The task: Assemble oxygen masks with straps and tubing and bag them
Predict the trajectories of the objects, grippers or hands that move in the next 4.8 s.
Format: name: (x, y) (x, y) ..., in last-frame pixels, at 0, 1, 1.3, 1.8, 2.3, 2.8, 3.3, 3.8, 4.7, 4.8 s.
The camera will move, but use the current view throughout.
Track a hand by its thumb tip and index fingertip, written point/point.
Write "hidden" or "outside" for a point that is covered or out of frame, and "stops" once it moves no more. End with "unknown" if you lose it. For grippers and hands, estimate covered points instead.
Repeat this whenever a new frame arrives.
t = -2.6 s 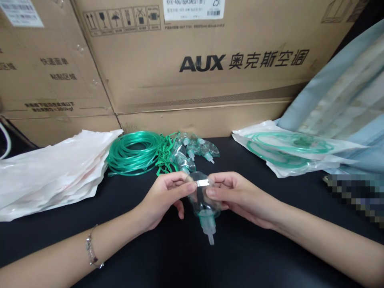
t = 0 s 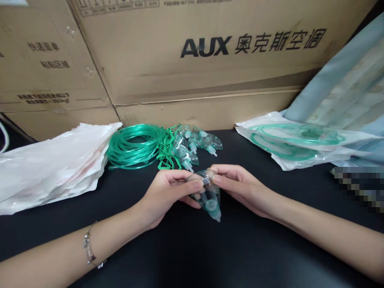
clear green oxygen mask: (207, 193) (213, 192) (215, 190) (218, 192) (217, 195) (217, 193) (218, 193) (213, 193) (211, 197) (211, 197)
silver metal nose clip: (206, 181) (207, 182) (208, 181) (210, 185) (209, 185) (209, 187) (208, 190) (204, 186) (207, 189) (207, 190)
left hand: (205, 183)/(206, 189) (206, 186)/(209, 177) (204, 184)/(204, 174) (206, 187)/(204, 179) (206, 186)/(194, 182) (207, 188)/(189, 182) (206, 186)/(186, 188) (206, 182)/(184, 185) (209, 193)/(207, 192) (209, 194)/(207, 192)
right hand: (210, 176)/(211, 186) (210, 180)/(212, 183) (214, 172)/(219, 179) (212, 181)/(220, 181) (211, 181)/(211, 181) (210, 187)/(216, 185) (208, 192)/(219, 189) (201, 192)/(219, 193) (206, 192)/(219, 188) (206, 192)/(219, 190)

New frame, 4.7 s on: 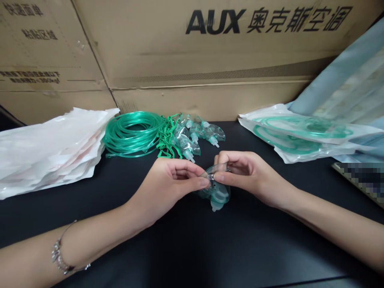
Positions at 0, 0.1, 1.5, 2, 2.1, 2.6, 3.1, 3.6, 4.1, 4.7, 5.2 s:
clear green oxygen mask: (216, 186) (215, 187) (209, 194) (211, 190) (208, 181) (210, 176) (213, 185) (211, 186) (214, 187) (213, 193) (215, 188)
left hand: (214, 182)/(212, 181) (214, 183)/(212, 182) (214, 183)/(217, 186) (216, 183)/(217, 187) (213, 179)/(211, 181) (212, 173)/(214, 174) (211, 180)/(212, 191) (209, 178)/(213, 189) (210, 178)/(217, 186) (206, 182)/(214, 193) (213, 184)/(214, 186)
right hand: (211, 180)/(224, 178) (211, 181)/(224, 179) (212, 183)/(216, 189) (216, 184)/(215, 186) (213, 177)/(210, 162) (211, 174)/(200, 146) (207, 189)/(195, 161) (208, 184)/(193, 155) (211, 177)/(195, 160) (204, 188)/(189, 164) (208, 179)/(199, 162)

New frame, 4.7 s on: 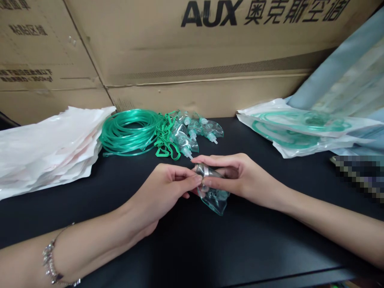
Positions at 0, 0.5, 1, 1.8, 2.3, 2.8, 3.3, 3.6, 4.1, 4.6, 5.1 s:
clear green oxygen mask: (212, 189) (213, 184) (208, 190) (212, 191) (213, 192) (213, 187) (213, 189) (212, 189) (209, 192) (206, 195) (203, 196)
silver metal nose clip: (205, 173) (210, 167) (213, 174) (212, 178) (212, 179) (210, 178) (214, 180) (215, 179) (214, 181) (215, 181) (210, 179)
left hand: (204, 178)/(212, 189) (211, 180)/(212, 182) (208, 175)/(201, 161) (208, 178)/(200, 166) (212, 182)/(185, 186) (211, 181)/(190, 182) (211, 183)/(183, 182) (210, 180)/(182, 180) (207, 183)/(181, 187) (214, 182)/(188, 184) (210, 179)/(180, 176)
right hand: (202, 184)/(187, 160) (206, 175)/(196, 158) (209, 183)/(213, 182) (216, 180)/(219, 187) (213, 179)/(217, 190) (209, 181)/(219, 190) (216, 183)/(220, 194) (217, 182)/(217, 192) (215, 186)/(216, 195) (218, 184)/(219, 197) (212, 181)/(216, 192)

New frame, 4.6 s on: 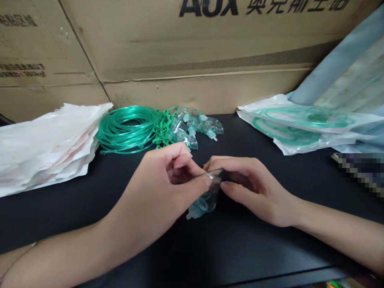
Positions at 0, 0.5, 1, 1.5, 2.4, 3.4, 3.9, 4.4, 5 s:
clear green oxygen mask: (205, 194) (202, 194) (209, 191) (214, 199) (215, 195) (214, 191) (215, 196) (212, 198) (203, 195)
left hand: (213, 180)/(186, 182) (208, 177)/(177, 174) (209, 179)/(173, 177) (208, 180)/(180, 188) (208, 179)/(176, 183) (210, 176)/(178, 164) (213, 182)/(181, 168) (218, 183)/(182, 170) (209, 174)/(184, 166)
right hand: (217, 183)/(218, 196) (211, 179)/(215, 191) (207, 179)/(218, 193) (206, 183)/(225, 199) (212, 182)/(219, 191) (207, 177)/(211, 188) (216, 182)/(216, 190) (218, 186)/(215, 193) (220, 184)/(211, 194)

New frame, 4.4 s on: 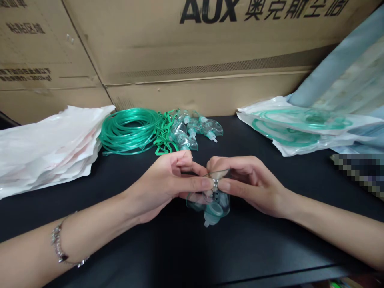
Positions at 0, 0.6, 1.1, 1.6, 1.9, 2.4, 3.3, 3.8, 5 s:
clear green oxygen mask: (211, 197) (202, 194) (198, 175) (198, 178) (199, 179) (199, 179) (204, 175) (202, 173) (198, 181)
silver metal nose clip: (215, 183) (212, 178) (206, 163) (206, 168) (206, 168) (206, 167) (206, 167) (206, 165) (206, 175)
left hand: (217, 183)/(183, 171) (208, 174)/(185, 166) (199, 163)/(185, 160) (204, 168)/(204, 167) (204, 167)/(204, 165) (204, 166)/(203, 164) (203, 173)/(207, 172) (205, 172)/(208, 163) (216, 185)/(197, 170)
right hand: (217, 185)/(214, 192) (219, 184)/(210, 193) (210, 173)/(201, 173) (207, 177)/(197, 176) (208, 177)/(201, 181) (207, 173)/(205, 177) (207, 175)/(205, 177) (209, 172)/(200, 173) (212, 177)/(204, 172)

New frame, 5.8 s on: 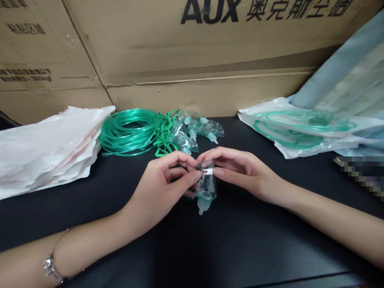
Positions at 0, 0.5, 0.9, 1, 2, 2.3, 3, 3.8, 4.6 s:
clear green oxygen mask: (205, 184) (203, 172) (202, 172) (202, 172) (202, 172) (203, 174) (207, 175) (201, 173) (201, 173)
silver metal nose clip: (207, 171) (203, 158) (200, 160) (200, 161) (202, 163) (203, 164) (201, 155) hidden hidden
left hand: (204, 172)/(200, 169) (200, 165)/(197, 157) (200, 162)/(195, 158) (203, 163)/(196, 159) (208, 174)/(200, 164) (206, 170)/(200, 166) (203, 181)/(198, 166) (179, 211)/(192, 167) unknown
right hand: (212, 171)/(202, 165) (215, 161)/(215, 150) (211, 164)/(212, 154) (212, 166)/(213, 154) (210, 171)/(210, 156) (211, 172)/(212, 157) (207, 159)/(202, 153) (235, 195)/(213, 164) (234, 194)/(212, 166)

